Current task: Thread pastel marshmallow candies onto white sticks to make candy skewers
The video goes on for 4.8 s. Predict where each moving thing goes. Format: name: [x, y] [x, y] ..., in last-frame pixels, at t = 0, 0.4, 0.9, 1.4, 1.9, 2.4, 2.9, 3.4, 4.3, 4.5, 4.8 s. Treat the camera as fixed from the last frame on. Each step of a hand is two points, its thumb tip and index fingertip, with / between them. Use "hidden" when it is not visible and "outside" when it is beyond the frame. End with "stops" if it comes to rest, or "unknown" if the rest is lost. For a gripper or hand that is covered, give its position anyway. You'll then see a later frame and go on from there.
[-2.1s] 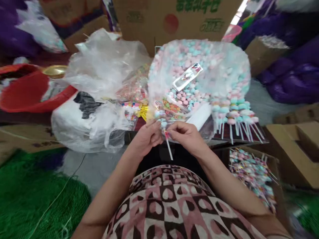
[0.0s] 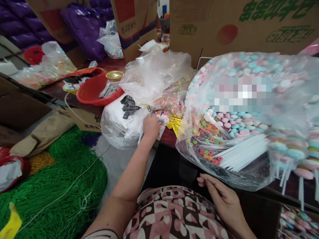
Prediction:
clear printed candy wrapper: hidden hidden hidden hidden hidden hidden [174, 121] [199, 135] [218, 147] [223, 149] [213, 140]
left hand: [157, 119]/[157, 119] [160, 119]/[157, 117] [161, 120]/[160, 120] [172, 120]/[173, 122] [162, 120]/[159, 119] [163, 119]/[159, 118] [171, 125]/[173, 126] [195, 138]/[189, 145] [210, 142]/[204, 150] [216, 146]/[207, 156] [206, 133]/[199, 143]
right hand: [206, 182]/[201, 175] [204, 182]/[199, 176] [202, 181]/[197, 175] [208, 152]/[204, 145] [198, 141]/[193, 136] [195, 145]/[189, 141] [196, 139]/[193, 130] [212, 138]/[212, 149] [226, 152]/[226, 139] [238, 153]/[232, 143] outside

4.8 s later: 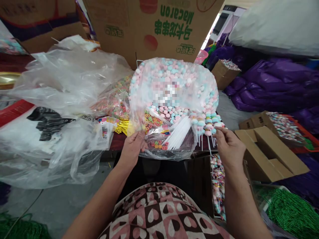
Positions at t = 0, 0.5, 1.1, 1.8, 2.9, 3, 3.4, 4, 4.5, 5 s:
pastel marshmallow skewer: [218, 125] [221, 128] [177, 140] [180, 141] [170, 146] [169, 147] [165, 150] [158, 146] [151, 148] [150, 148]
clear printed candy wrapper: [154, 135] [155, 132] [149, 136] [151, 140] [152, 144] [152, 145] [152, 146] [140, 141] [137, 140] [140, 143]
left hand: [146, 130]/[145, 141] [142, 132]/[143, 142] [135, 135]/[136, 145] [133, 135]/[134, 145] [140, 139]/[137, 149] [141, 140]/[138, 150] [143, 140]/[139, 149] [136, 137]/[138, 124] [146, 138]/[148, 132] [133, 129]/[140, 135]
right hand: [214, 131]/[212, 128] [218, 134]/[214, 137] [194, 154]/[188, 151] [202, 153]/[196, 147] [190, 158]/[186, 154] [189, 157]/[185, 153] [184, 161]/[181, 159] [175, 160]/[171, 159] [166, 163]/[162, 166] [169, 160]/[168, 158]

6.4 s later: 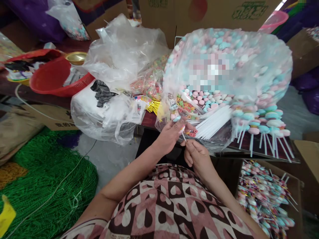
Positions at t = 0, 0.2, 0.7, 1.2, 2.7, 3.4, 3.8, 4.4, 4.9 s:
pastel marshmallow skewer: [177, 120] [175, 126] [177, 121] [179, 118] [186, 122] [186, 121] [188, 120] [191, 123] [189, 123]
clear printed candy wrapper: [174, 112] [173, 122] [173, 115] [179, 115] [187, 120] [188, 119] [189, 118] [192, 121] [190, 121]
left hand: [184, 118]/[186, 118] [176, 111]/[179, 112] [184, 117]/[185, 118] [183, 124]/[185, 127] [187, 125]/[182, 132] [186, 125]/[186, 129] [187, 125]/[188, 120] [189, 129]/[185, 136] [186, 128]/[184, 126]
right hand: [187, 141]/[182, 145] [186, 142]/[182, 145] [184, 136]/[177, 139] [196, 125]/[192, 123] [190, 131]/[187, 131] [189, 129]/[188, 126] [192, 127]/[189, 126] [192, 133]/[189, 133] [188, 138]/[186, 139]

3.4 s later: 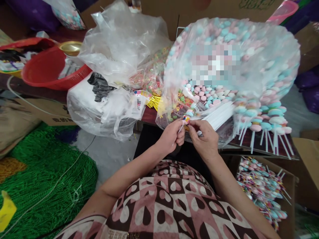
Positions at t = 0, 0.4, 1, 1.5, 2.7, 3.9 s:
pastel marshmallow skewer: [187, 118] [189, 117] [192, 120] [189, 120] [183, 111] [186, 102]
clear printed candy wrapper: [189, 115] [190, 115] [193, 117] [191, 117] [182, 108] [186, 100]
left hand: [187, 122]/[187, 125] [188, 121]/[189, 116] [190, 126]/[186, 132] [187, 124]/[184, 122] [181, 123]/[178, 130] [189, 123]/[181, 131]
right hand: [190, 125]/[188, 123] [193, 124]/[190, 123] [193, 130]/[190, 130] [189, 134]/[187, 136] [186, 133]/[184, 134] [189, 129]/[185, 132]

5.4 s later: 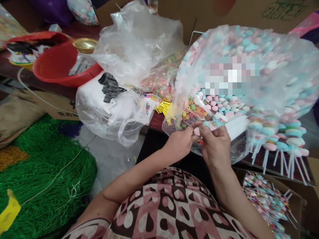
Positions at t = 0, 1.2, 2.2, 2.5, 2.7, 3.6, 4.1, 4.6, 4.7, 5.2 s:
pastel marshmallow skewer: [205, 127] [141, 100] [163, 102] [161, 102] [169, 104] [176, 105] [177, 108] [172, 129] [185, 118] [191, 143]
clear printed candy wrapper: [207, 126] [140, 97] [163, 99] [161, 99] [170, 101] [177, 102] [177, 106] [169, 130] [185, 117] [192, 149]
gold twist tie: hidden [167, 106] [162, 114] [163, 114] [167, 117] [173, 118] [177, 125] [182, 128] [183, 129] [188, 133]
left hand: [200, 137]/[195, 139] [145, 106]/[150, 114] unknown
right hand: [202, 124]/[204, 122] [169, 107]/[168, 110] [166, 115]/[164, 117] [166, 116]/[164, 117] [168, 116]/[169, 121] [175, 119]/[173, 121] [185, 122]/[182, 126] [190, 120]/[185, 123] [193, 118]/[188, 120] [197, 131]/[193, 134]

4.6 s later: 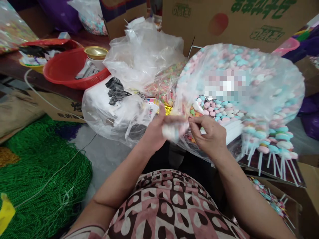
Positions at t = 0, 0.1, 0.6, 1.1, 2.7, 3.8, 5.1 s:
pastel marshmallow skewer: [175, 129] [187, 120] [193, 143] [203, 141] hidden hidden hidden
clear printed candy wrapper: [173, 130] [187, 118] [194, 148] [201, 141] hidden hidden hidden
gold twist tie: [184, 129] [185, 130] [190, 133] hidden hidden hidden hidden
left hand: [169, 106]/[184, 123] [178, 112]/[187, 132] [191, 119]/[192, 121] unknown
right hand: [192, 122]/[187, 124] [194, 120]/[189, 121] [198, 131]/[194, 134] [213, 142]/[204, 143] [275, 172]/[276, 162] [196, 156]/[189, 154] [185, 147]/[178, 146]

